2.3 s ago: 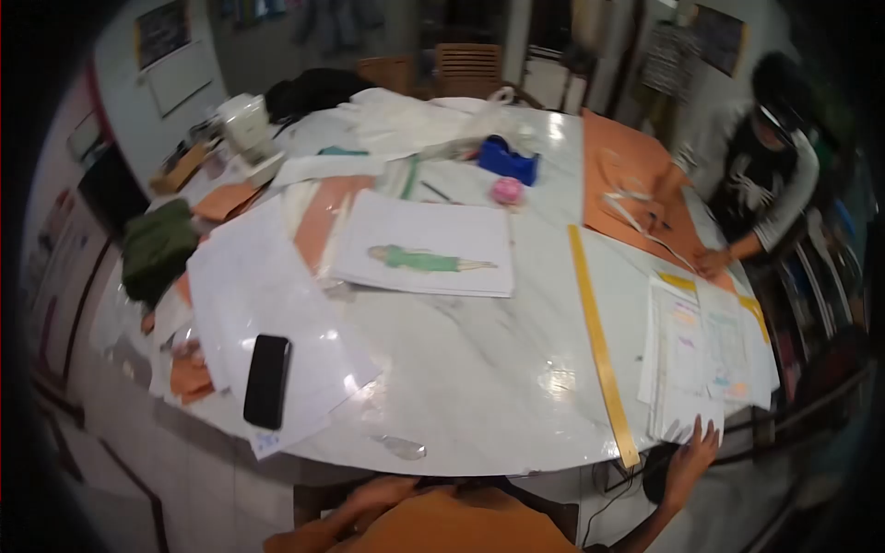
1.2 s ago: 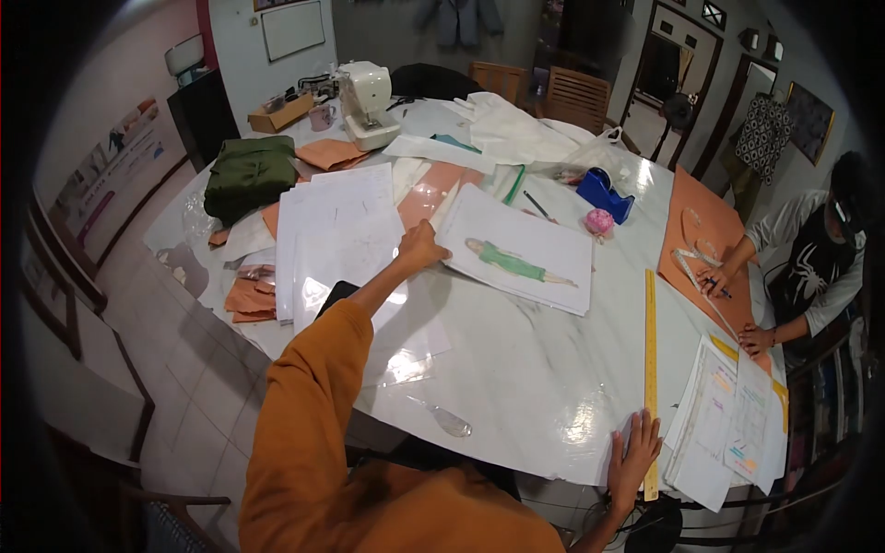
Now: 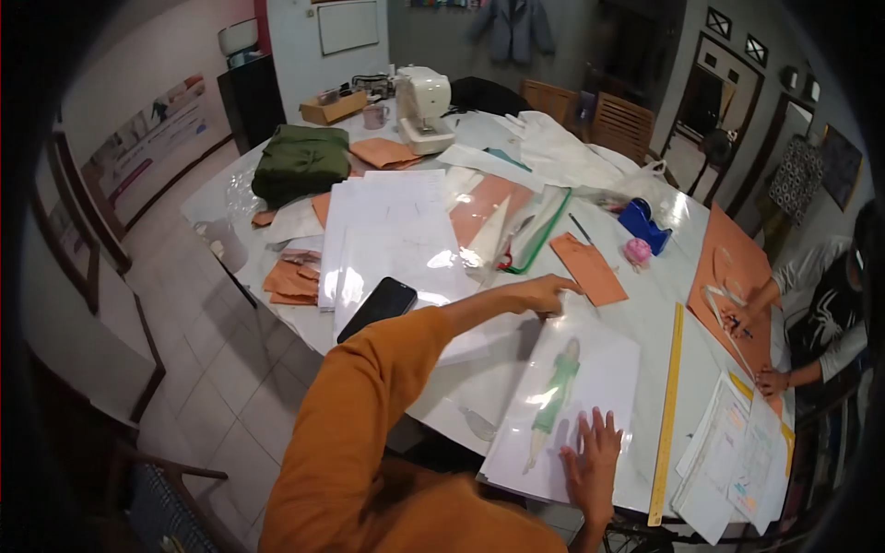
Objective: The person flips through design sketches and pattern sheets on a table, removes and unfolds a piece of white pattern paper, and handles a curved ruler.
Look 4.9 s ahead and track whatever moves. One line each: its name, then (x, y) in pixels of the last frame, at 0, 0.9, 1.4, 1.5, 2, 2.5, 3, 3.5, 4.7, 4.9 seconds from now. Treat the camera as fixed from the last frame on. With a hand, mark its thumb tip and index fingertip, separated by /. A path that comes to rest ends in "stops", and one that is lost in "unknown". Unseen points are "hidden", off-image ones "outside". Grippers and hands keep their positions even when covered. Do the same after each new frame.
black smartphone: (379, 307) (388, 308) (382, 309) (379, 312) (380, 313) (381, 310) (329, 270) hidden (251, 242) (251, 242)
left hand: (558, 318)/(575, 298) (398, 326)/(368, 297) (395, 345)/(348, 307) (386, 352)/(340, 316) (380, 350)/(347, 317) (378, 347)/(348, 310) (329, 299)/(308, 263) (330, 259)/(321, 234) (318, 281)/(317, 268) (331, 297)/(319, 279)

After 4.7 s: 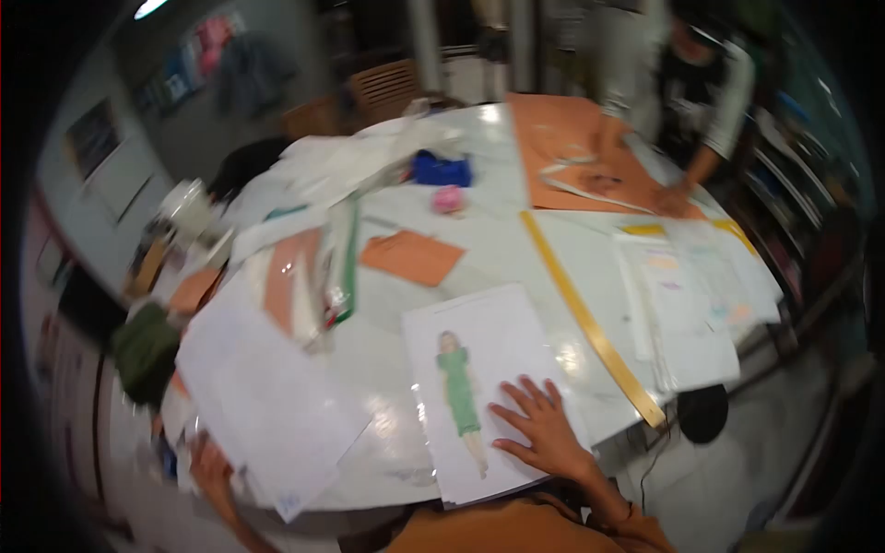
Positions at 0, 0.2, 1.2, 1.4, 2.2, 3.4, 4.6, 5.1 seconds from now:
plastic sleeve of papers with blue logo: (288, 418) (288, 418) (285, 448) (295, 443) (468, 388) (469, 388) (430, 397) (448, 392)
left hand: (217, 453)/(211, 442) (237, 457)/(219, 449) (261, 499)/(248, 470) (267, 513)/(245, 467) (472, 483)/(451, 438) (542, 477)/(535, 444) (469, 445)/(468, 442) (525, 465)/(518, 440)
right hand: (497, 442)/(497, 406) (495, 444)/(494, 409) (502, 448)/(498, 409) (502, 445)/(505, 398) (547, 398)/(539, 375) (556, 390)/(537, 390) (521, 434)/(510, 409) (533, 420)/(519, 418)

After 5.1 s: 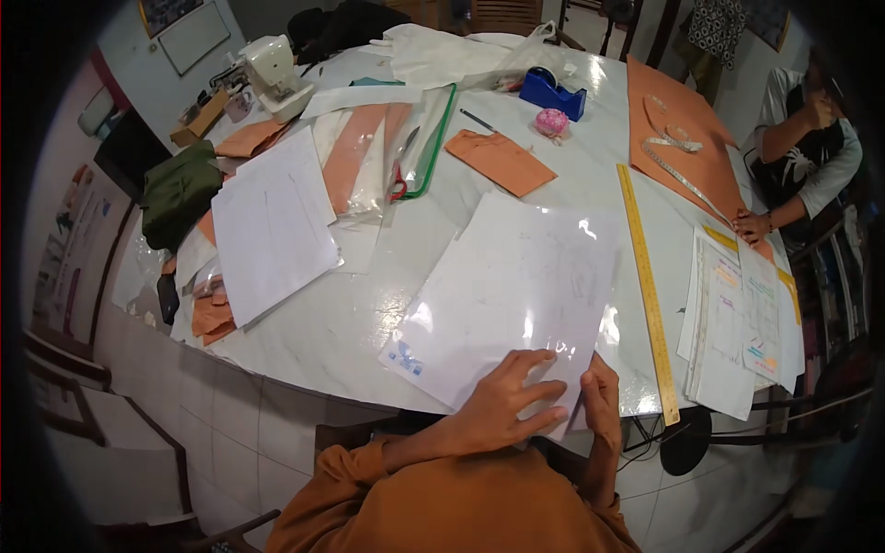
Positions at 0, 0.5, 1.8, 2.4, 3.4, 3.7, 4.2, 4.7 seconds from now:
plastic sleeve of papers with blue logo: (501, 307) (496, 295) (536, 238) stops
plastic sleeve of line sketches: (274, 228) (274, 228) (260, 247) (483, 289) (495, 311) stops
handwritten notes sheet: hidden hidden hidden (239, 220) (276, 205) (271, 206) (259, 212) (485, 291)
left hand: (558, 412)/(562, 383) (534, 383)/(530, 349) (224, 305)/(208, 278) (395, 333)/(389, 278) (256, 261)/(237, 256) (258, 258)/(228, 250) (261, 262)/(249, 243) (444, 363)/(440, 298)
right hand: (581, 368)/(565, 360) (552, 374)/(547, 357) (597, 351)/(608, 323) (560, 372)/(575, 321) (567, 360)/(571, 334) (568, 364)/(573, 334) (568, 366)/(579, 330) (610, 355)/(609, 331)

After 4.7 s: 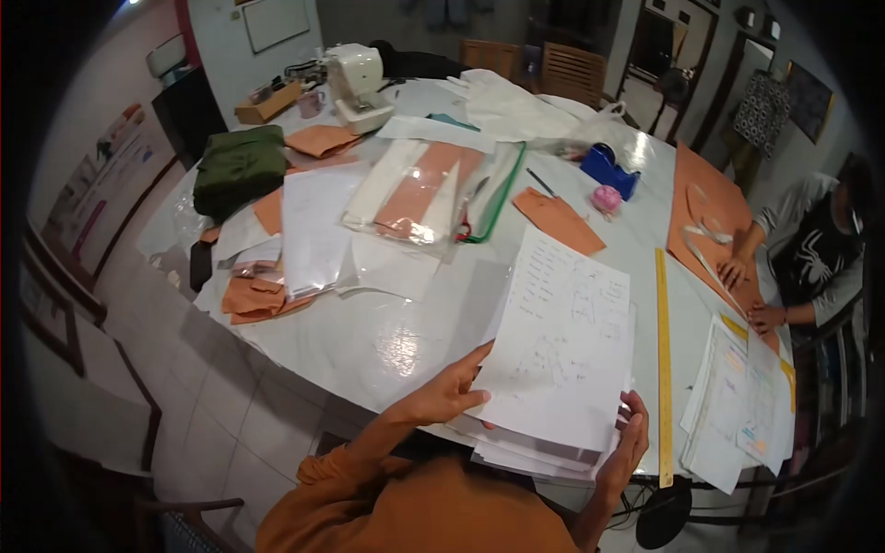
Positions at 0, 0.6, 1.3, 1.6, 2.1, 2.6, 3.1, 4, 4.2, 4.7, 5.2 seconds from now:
plastic sleeve of papers with blue logo: (580, 303) (580, 303) (580, 303) (580, 303) (580, 303) (580, 303) (580, 303) (580, 303) (551, 353) (534, 364) (525, 362)
plastic sleeve of line sketches: (519, 435) (545, 354) (469, 362) (465, 350) (471, 348) (474, 353) (470, 359) (418, 312) (413, 308) stops
handwritten notes sheet: (560, 339) (647, 383) (652, 384) (661, 390) (680, 387) (695, 390) (694, 390) (704, 387) (712, 387) (716, 402) (724, 401)
left hand: (487, 397)/(494, 339) (510, 440)/(523, 404) (531, 440)/(516, 393) (529, 416)/(510, 389) (519, 417)/(509, 390) (493, 394)/(486, 389) (414, 359)/(381, 322) (412, 340)/(411, 301) (557, 447)/(571, 397) (548, 457)/(533, 408) (566, 440)/(560, 408)
right hand: (629, 413)/(630, 394) (652, 445)/(658, 421) (660, 441)/(663, 422) (663, 451)/(670, 429) (671, 456)/(680, 433) (679, 458)/(689, 436) (681, 455)/(692, 435) (688, 456)/(701, 435) (694, 459)/(707, 439) (695, 466)/(709, 447) (695, 470)/(712, 451)

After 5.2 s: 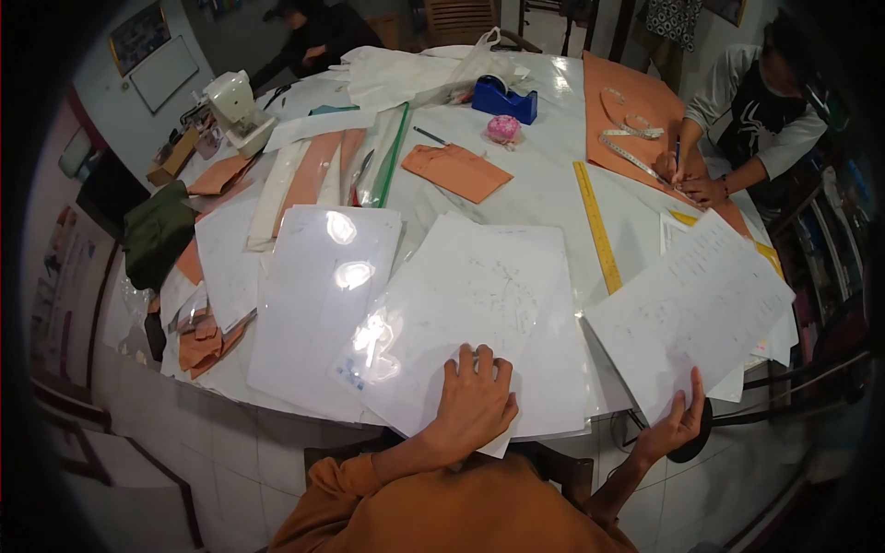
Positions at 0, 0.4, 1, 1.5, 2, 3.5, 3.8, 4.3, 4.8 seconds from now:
plastic sleeve of papers with blue logo: (454, 325) (444, 325) (438, 329) (434, 319) (432, 320) (427, 330) (451, 337) (469, 336) (473, 337)
handwritten notes sheet: (689, 312) (693, 311) (691, 302) (690, 303) (691, 308) (545, 325) (492, 332) stops
left hand: (513, 398)/(494, 365) (503, 394)/(491, 361) (467, 389)/(472, 372) (491, 401)/(474, 365) (462, 390)/(466, 356) (484, 402)/(476, 357) (453, 380)/(433, 329) (404, 357)/(373, 331) (415, 357)/(384, 332)
right hand: (682, 395)/(696, 370) (684, 394)/(700, 370) (680, 390)/(699, 366) (679, 392)/(698, 367) (679, 398)/(697, 374) (552, 395)/(559, 365) (540, 404)/(541, 377) (557, 392)/(566, 366) (550, 395)/(561, 365)

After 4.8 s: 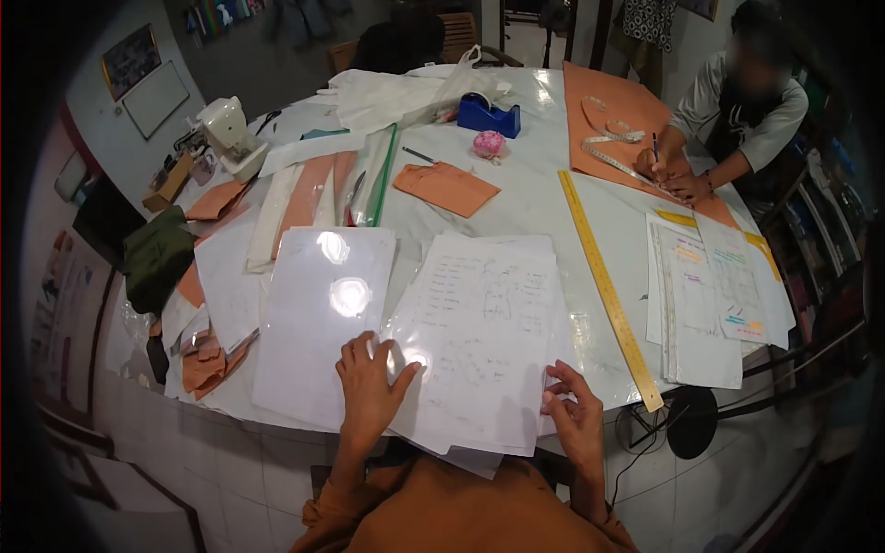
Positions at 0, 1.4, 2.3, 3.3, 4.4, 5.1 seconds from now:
plastic sleeve of papers with blue logo: (470, 346) (464, 349) (453, 289) (470, 340) (457, 334) (466, 345)
handwritten notes sheet: (487, 340) (485, 340) (446, 281) (461, 331) (449, 321) (464, 334)
left hand: (415, 366)/(384, 344) (422, 331)/(389, 307) (367, 308)/(381, 293) (393, 338)/(417, 338) (385, 343)/(406, 329) (387, 336)/(394, 318)
right hand: (548, 395)/(556, 365) (559, 389)/(565, 357) (575, 357)/(566, 351) (577, 364)/(577, 341) (569, 375)/(553, 371) (564, 367)/(547, 361)

